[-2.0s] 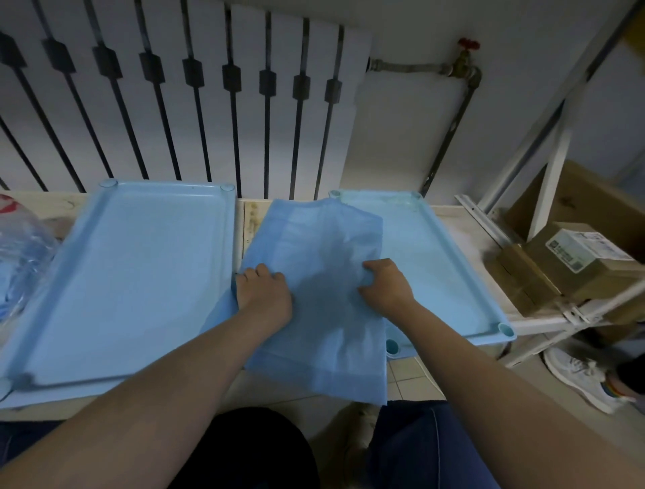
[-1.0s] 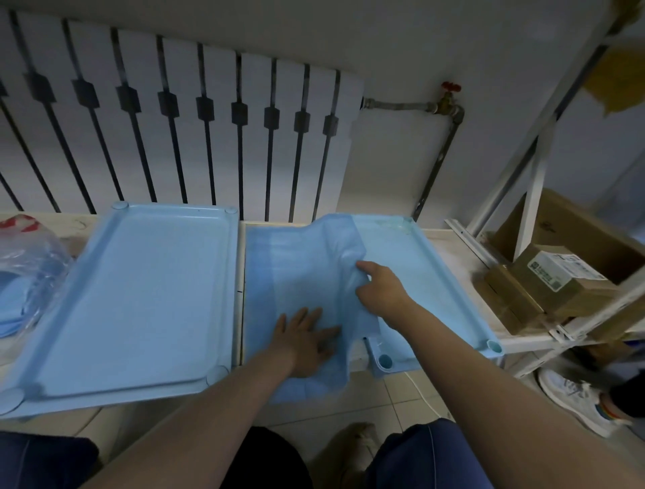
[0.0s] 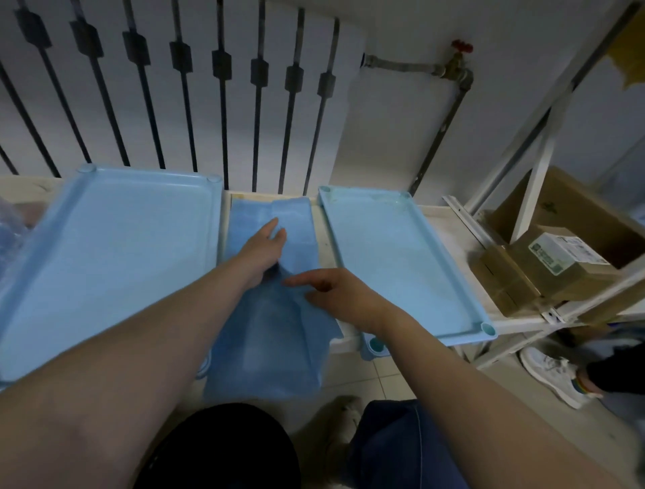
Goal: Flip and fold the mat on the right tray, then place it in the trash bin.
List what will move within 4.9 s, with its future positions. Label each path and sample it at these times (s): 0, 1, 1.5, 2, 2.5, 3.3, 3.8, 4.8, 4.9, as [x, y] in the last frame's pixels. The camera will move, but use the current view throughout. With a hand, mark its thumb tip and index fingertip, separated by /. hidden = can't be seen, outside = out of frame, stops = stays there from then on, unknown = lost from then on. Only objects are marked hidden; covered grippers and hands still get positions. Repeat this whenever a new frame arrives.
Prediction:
blue mat: [274, 302] [281, 279] [279, 278] [276, 278] [279, 277] [271, 271] [281, 285] [274, 272] [274, 275]
left hand: [284, 226]/[277, 216] [258, 264]/[248, 234] [252, 257]/[244, 231] [256, 259]/[249, 224] [277, 281]/[269, 253] [265, 245]/[261, 223] [260, 223]/[251, 207] [282, 308]/[285, 277] [293, 331]/[292, 293]
right hand: [313, 294]/[287, 281] [305, 291]/[297, 281] [309, 288]/[301, 270] [302, 293]/[303, 276] [292, 306]/[314, 279] [279, 251]/[298, 232] [271, 216]/[287, 202] [292, 306]/[309, 277] [290, 322]/[300, 290]

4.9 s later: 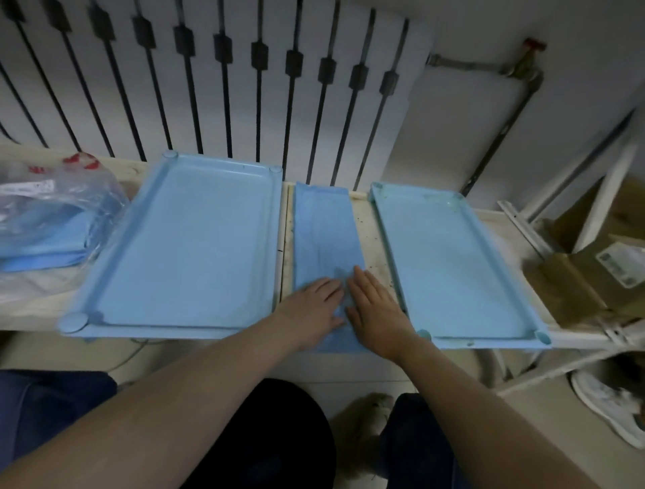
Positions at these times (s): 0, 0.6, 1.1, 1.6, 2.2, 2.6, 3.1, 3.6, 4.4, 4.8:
left hand: [344, 314]/[344, 279] [300, 320]/[316, 309] [288, 297]/[298, 268] [325, 331]/[340, 291] [304, 303]/[314, 297] [297, 288]/[304, 245] [334, 313]/[336, 279] [306, 320]/[331, 291] [342, 327]/[339, 286] [320, 330]/[330, 285]
right hand: [343, 303]/[351, 277] [376, 318]/[362, 305] [372, 295]/[377, 303] [374, 297]/[377, 273] [368, 309]/[367, 306] [379, 297]/[381, 296] [381, 297]/[382, 291] [358, 331]/[356, 302] [364, 296]/[374, 288] [355, 336]/[358, 294]

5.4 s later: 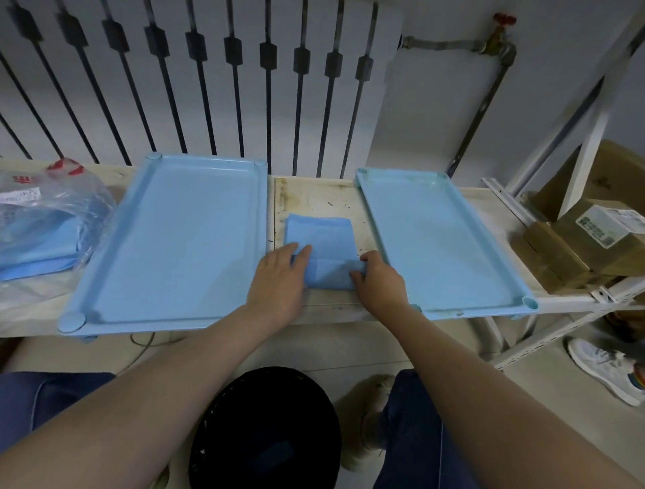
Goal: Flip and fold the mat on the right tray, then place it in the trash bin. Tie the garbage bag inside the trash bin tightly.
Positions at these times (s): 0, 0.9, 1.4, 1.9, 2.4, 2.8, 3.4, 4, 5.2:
blue mat: [322, 252] [321, 269] [324, 261] [323, 265] [328, 280] [329, 273] [334, 298] [300, 401] [255, 446]
black garbage bag with red drawstring: [265, 436] [265, 436] [265, 436] [265, 436] [265, 436] [265, 436] [265, 436] [265, 436] [278, 442]
left hand: [302, 279]/[307, 239] [305, 291]/[313, 274] [328, 298]/[329, 258] [329, 306]/[328, 267] [293, 273]/[301, 247] [328, 291]/[319, 256] [310, 316]/[326, 273] [282, 380]/[285, 367] [223, 400]/[212, 397]
right hand: [355, 267]/[362, 257] [348, 300]/[347, 275] [355, 270]/[361, 251] [333, 309]/[341, 270] [355, 274]/[365, 259] [350, 263]/[359, 253] [345, 318]/[343, 277] [333, 381]/[329, 370] [260, 468]/[268, 452]

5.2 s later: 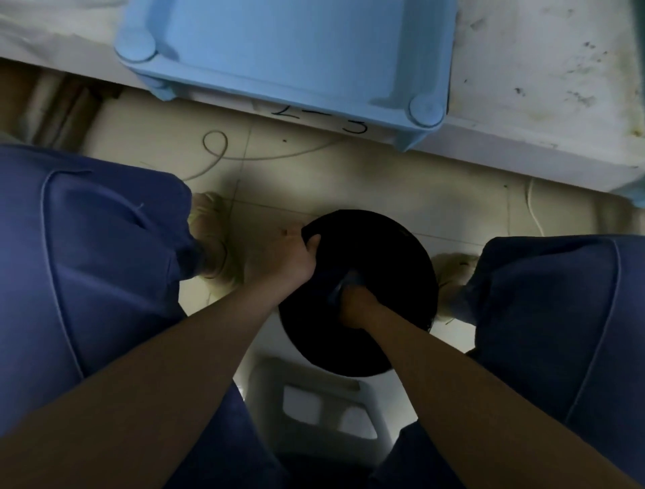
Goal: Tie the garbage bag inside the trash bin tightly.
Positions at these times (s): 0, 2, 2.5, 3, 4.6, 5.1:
black garbage bag with red drawstring: [358, 287] [353, 264] [354, 265] [349, 260] [334, 267] [358, 275]
left hand: [315, 233]/[299, 226] [272, 248]/[274, 255] [307, 236]/[305, 228] [311, 233]/[304, 224] [280, 260]/[256, 219] [288, 264]/[297, 250]
right hand: [340, 306]/[346, 293] [409, 309]/[438, 271] [397, 311]/[421, 277] [389, 308]/[408, 284] [379, 320]/[374, 321] [430, 314]/[422, 309]

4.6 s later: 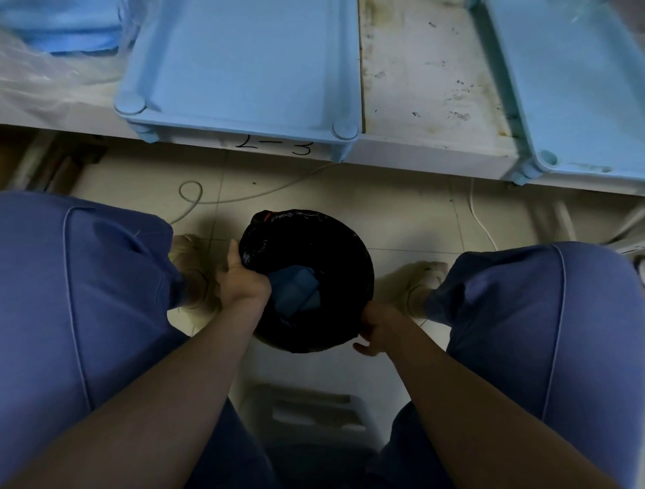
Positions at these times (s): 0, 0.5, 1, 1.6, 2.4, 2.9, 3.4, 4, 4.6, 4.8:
black garbage bag with red drawstring: [307, 280] [329, 286] [324, 286] [327, 296] [331, 299] [327, 288] [342, 293] [338, 299] [345, 298] [351, 298]
left hand: [255, 272]/[231, 240] [262, 274]/[270, 263] [260, 277]/[262, 273] [258, 283]/[255, 284] [278, 280]/[269, 272] [268, 262]/[267, 248] [283, 249]/[286, 252] [287, 240]/[273, 230] [305, 240]/[304, 240] [324, 248]/[321, 243]
right hand: [351, 316]/[347, 319] [392, 300]/[386, 299] [392, 296]/[390, 298] [390, 261]/[380, 259] [389, 257]/[380, 259] [370, 258]/[384, 262] [400, 258]/[397, 257] [414, 254]/[409, 243] [371, 220]/[367, 229] [324, 224]/[336, 248]

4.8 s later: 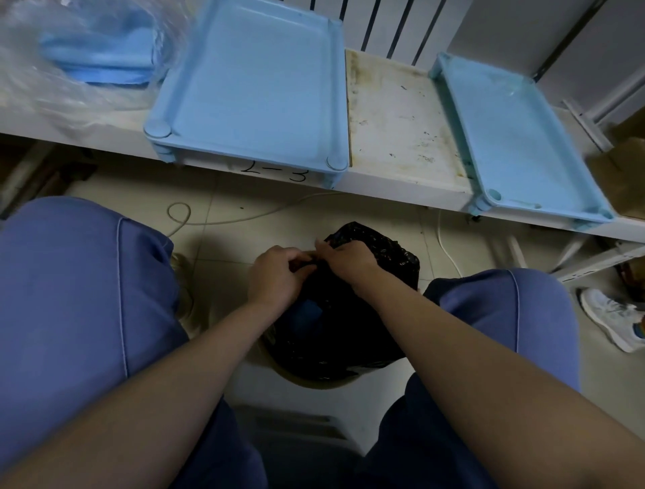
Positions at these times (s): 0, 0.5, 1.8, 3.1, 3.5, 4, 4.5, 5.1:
black garbage bag with red drawstring: [338, 308] [351, 316] [323, 312] [315, 312] [319, 323] [318, 330] stops
left hand: [315, 262]/[312, 258] [336, 243]/[339, 246] [290, 265]/[294, 268] [380, 281]/[374, 277] [346, 266]/[338, 273] [339, 279]/[327, 281] [346, 274]/[342, 271] [341, 275]/[343, 266]
right hand: [315, 241]/[324, 264] [325, 224]/[324, 245] [362, 217]/[353, 241] [389, 243]/[388, 246] [402, 231]/[387, 245] [395, 238]/[393, 258] [362, 250]/[348, 265] [364, 244]/[350, 259]

